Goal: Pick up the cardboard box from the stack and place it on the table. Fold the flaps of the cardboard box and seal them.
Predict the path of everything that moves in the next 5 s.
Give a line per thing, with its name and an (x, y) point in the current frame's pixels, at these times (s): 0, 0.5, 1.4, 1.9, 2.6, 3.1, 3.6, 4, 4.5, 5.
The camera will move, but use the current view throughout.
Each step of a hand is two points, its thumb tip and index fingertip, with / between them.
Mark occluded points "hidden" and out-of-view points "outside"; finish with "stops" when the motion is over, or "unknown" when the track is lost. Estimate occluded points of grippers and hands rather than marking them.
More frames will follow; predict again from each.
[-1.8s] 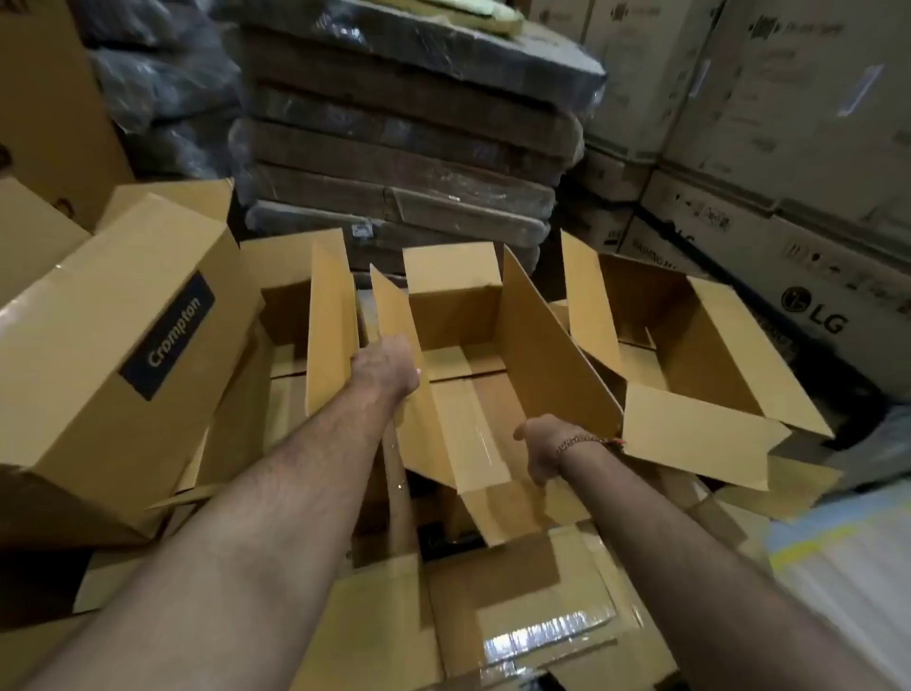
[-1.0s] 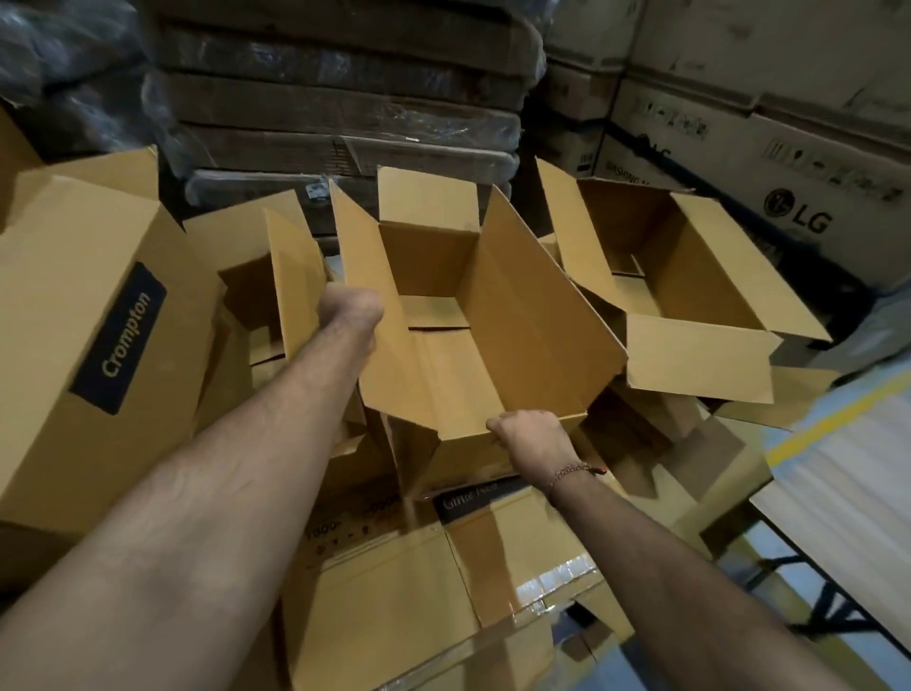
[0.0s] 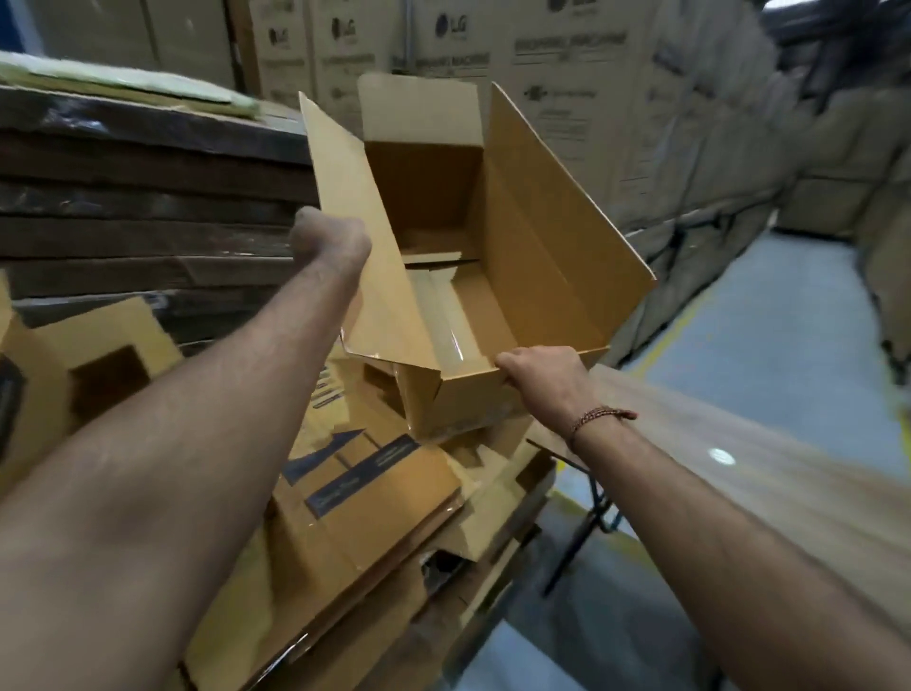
brown Crompton cardboard box: (458, 271) (664, 291) (759, 407) (771, 416) (749, 406) (733, 417) (742, 412) (737, 424) stops
left hand: (344, 226)/(335, 223) (567, 253)/(567, 254) (696, 406)/(673, 411) (724, 432)/(710, 405) (715, 421)/(714, 414) (739, 410)/(715, 411) (715, 377)/(712, 357) (709, 372)/(702, 373) (693, 373)/(679, 358) (636, 385)/(630, 373)
right hand: (510, 375)/(506, 377) (721, 384)/(714, 388) (856, 454)/(848, 462) (885, 468)/(877, 475) (803, 471)/(784, 461) (831, 480)/(816, 473) (824, 487)/(819, 482) (824, 501)/(820, 489) (818, 487)/(814, 477) (871, 482)/(882, 485)

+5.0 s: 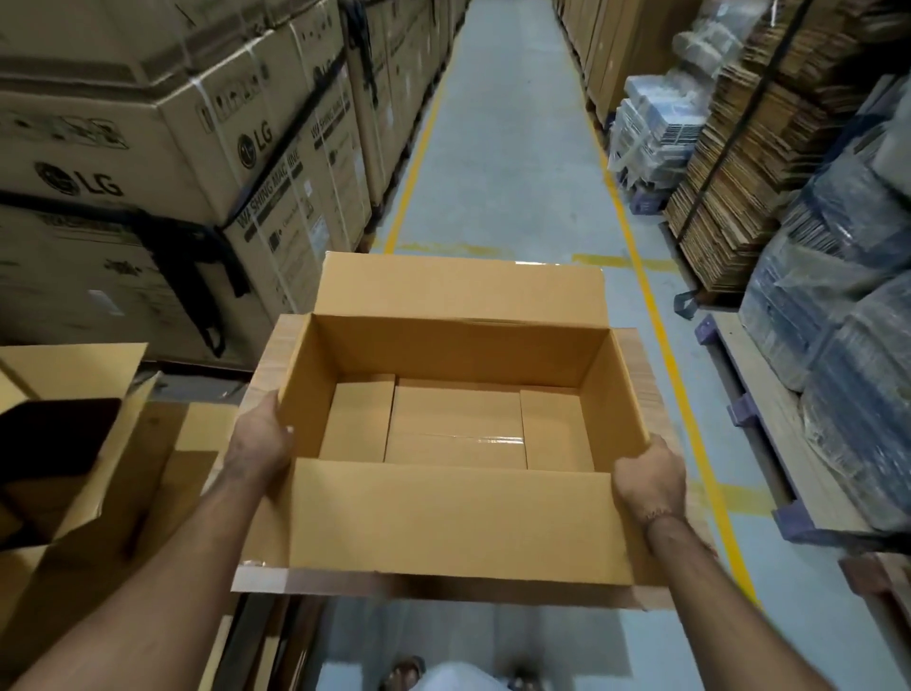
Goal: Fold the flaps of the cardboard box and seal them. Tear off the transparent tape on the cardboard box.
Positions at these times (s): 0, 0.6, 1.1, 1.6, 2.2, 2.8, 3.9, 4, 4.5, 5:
brown Crompton cardboard box: (458, 420) (456, 423) (451, 417) (452, 389) (462, 340) (454, 403) (439, 373) stops
left hand: (291, 428)/(280, 401) (275, 438)/(231, 433) (268, 405)/(258, 417) (236, 260)/(223, 265) (319, 376)/(281, 378) (285, 295)/(245, 299) (406, 354)/(392, 330) (416, 359)/(402, 334) (418, 363)/(404, 339) (418, 365)/(401, 343)
right hand: (627, 466)/(638, 452) (630, 466)/(692, 467) (630, 431)/(670, 434) (768, 364)/(655, 348) (572, 408)/(641, 355) (600, 312)/(678, 285) (532, 377)/(546, 367) (531, 371)/(542, 362) (536, 373)/(537, 374) (575, 351)/(568, 360)

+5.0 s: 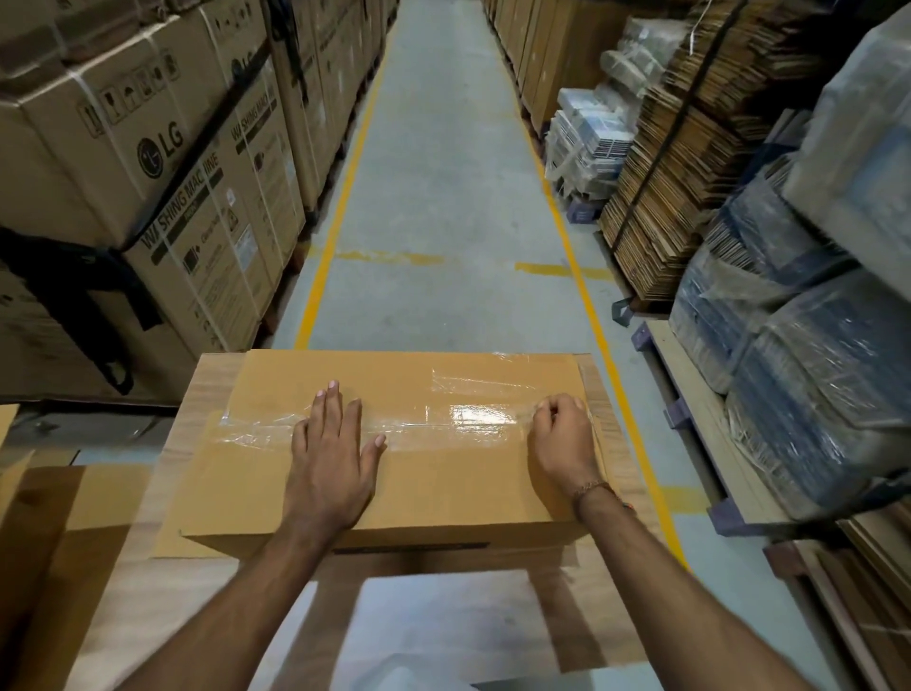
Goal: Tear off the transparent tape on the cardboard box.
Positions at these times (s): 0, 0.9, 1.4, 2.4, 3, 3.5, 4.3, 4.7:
left hand: (376, 433)/(353, 404) (376, 435)/(352, 408) (375, 436)/(350, 409) (318, 432)/(296, 423) (297, 427)/(294, 429) (259, 407)/(260, 417) (127, 406)/(151, 416) (86, 412)/(119, 419)
right hand: (547, 405)/(540, 415) (675, 413)/(655, 416) (691, 422)/(684, 411) (439, 431)/(435, 414) (378, 482)/(377, 459) stops

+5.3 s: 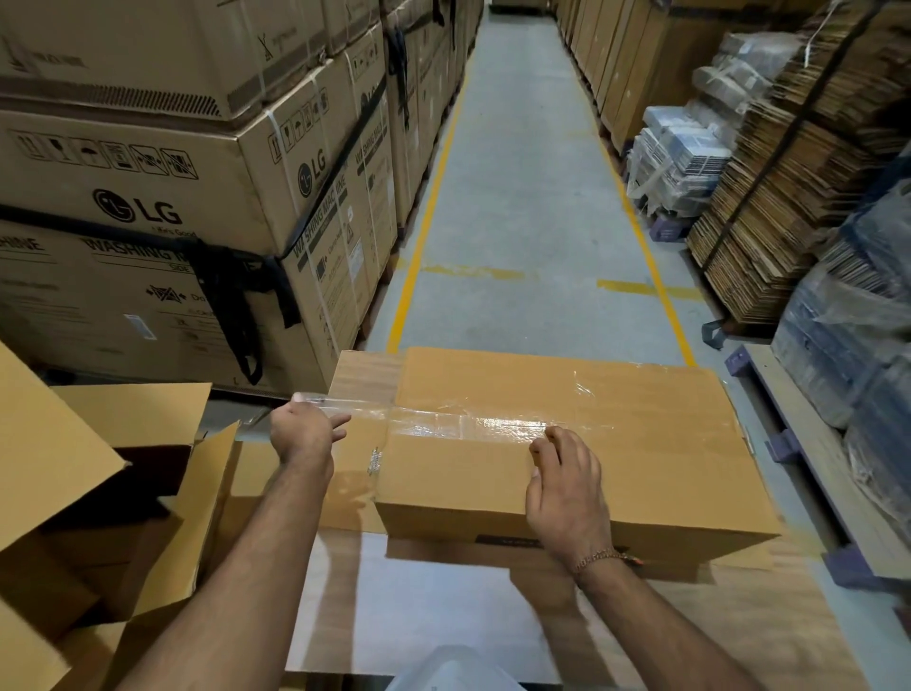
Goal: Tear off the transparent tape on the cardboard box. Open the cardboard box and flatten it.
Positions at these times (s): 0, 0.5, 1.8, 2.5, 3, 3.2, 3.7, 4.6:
brown Crompton cardboard box: (569, 453) (569, 453) (590, 468) (591, 509) (581, 475) (577, 453) (573, 421) (563, 427)
left hand: (294, 403)/(309, 409) (294, 424)/(300, 427) (479, 481)/(446, 432) (513, 640)/(456, 524) (492, 522)/(489, 493) (531, 499)/(487, 497) (512, 362)/(505, 308) (487, 373)/(500, 321)
right hand: (542, 483)/(539, 454) (542, 481)/(538, 455) (556, 486)/(572, 437) (618, 593)/(615, 544) (639, 533)/(637, 526) (627, 529)/(631, 529) (626, 539)/(626, 529) (616, 514)/(619, 511)

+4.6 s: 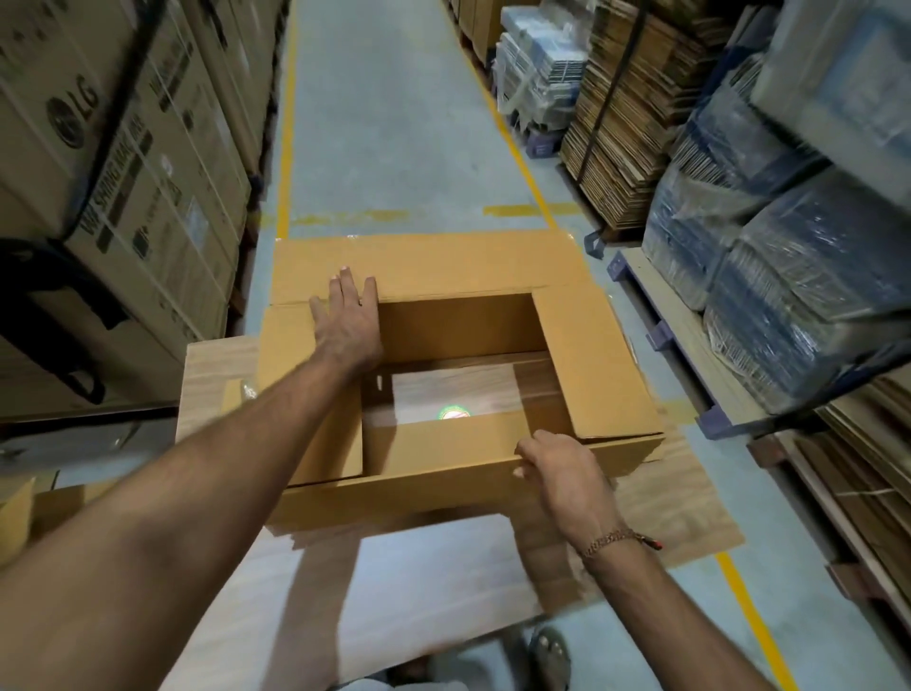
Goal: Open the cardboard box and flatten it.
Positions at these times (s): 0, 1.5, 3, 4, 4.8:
brown Crompton cardboard box: (455, 382) (448, 408) (462, 379) (455, 415) (430, 439)
left hand: (361, 340)/(364, 276) (266, 413)/(247, 400) (383, 274)/(373, 292) (479, 373)/(509, 348) (376, 309)/(318, 361)
right hand: (519, 462)/(521, 458) (643, 415)/(639, 412) (643, 329)/(633, 320) (641, 252)/(631, 278) (608, 264)/(624, 262)

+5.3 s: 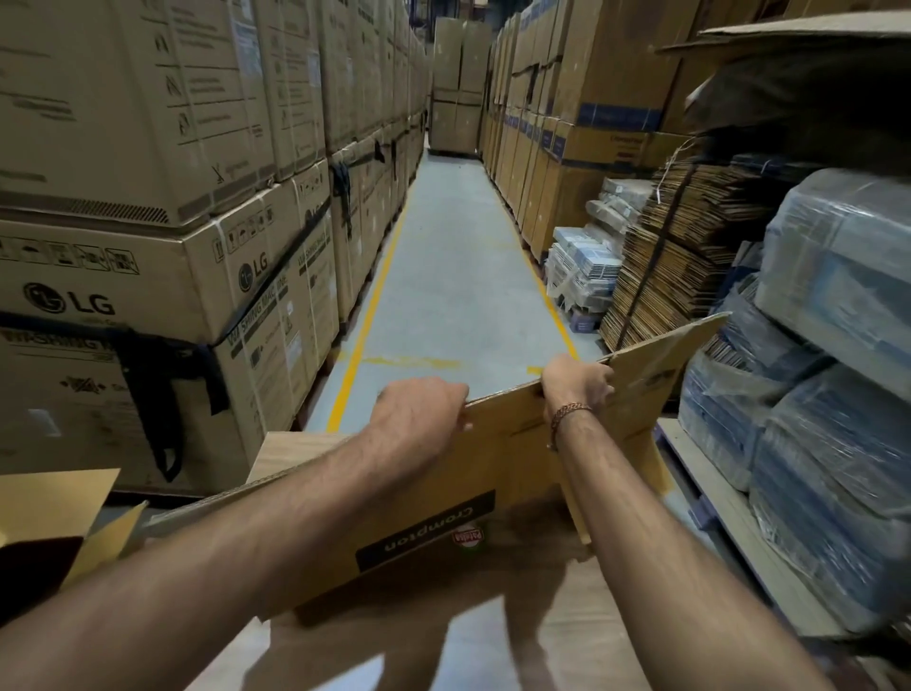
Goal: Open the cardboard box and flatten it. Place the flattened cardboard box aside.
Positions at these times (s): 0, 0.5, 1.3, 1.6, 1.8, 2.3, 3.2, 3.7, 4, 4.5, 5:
brown Crompton cardboard box: (441, 484) (457, 407) (404, 357) (389, 425) (371, 478) (330, 559) (321, 580) (328, 582) (323, 588) (327, 627) (327, 627)
left hand: (472, 415)/(446, 403) (462, 298)/(440, 291) (305, 214)/(299, 237) (277, 323)/(265, 342) (259, 388)/(242, 396) (232, 492)/(208, 503) (232, 629)/(221, 552) (229, 617)/(253, 571) (249, 635)/(265, 617) outside outside
right hand: (569, 369)/(596, 376) (560, 346)/(564, 369) (541, 378)/(529, 389) (524, 414)/(527, 419) (497, 461)/(502, 471) (454, 529)/(461, 538) (433, 597)/(433, 553) (426, 613)/(425, 582) (396, 639)/(415, 604) (282, 689)/(283, 669) outside

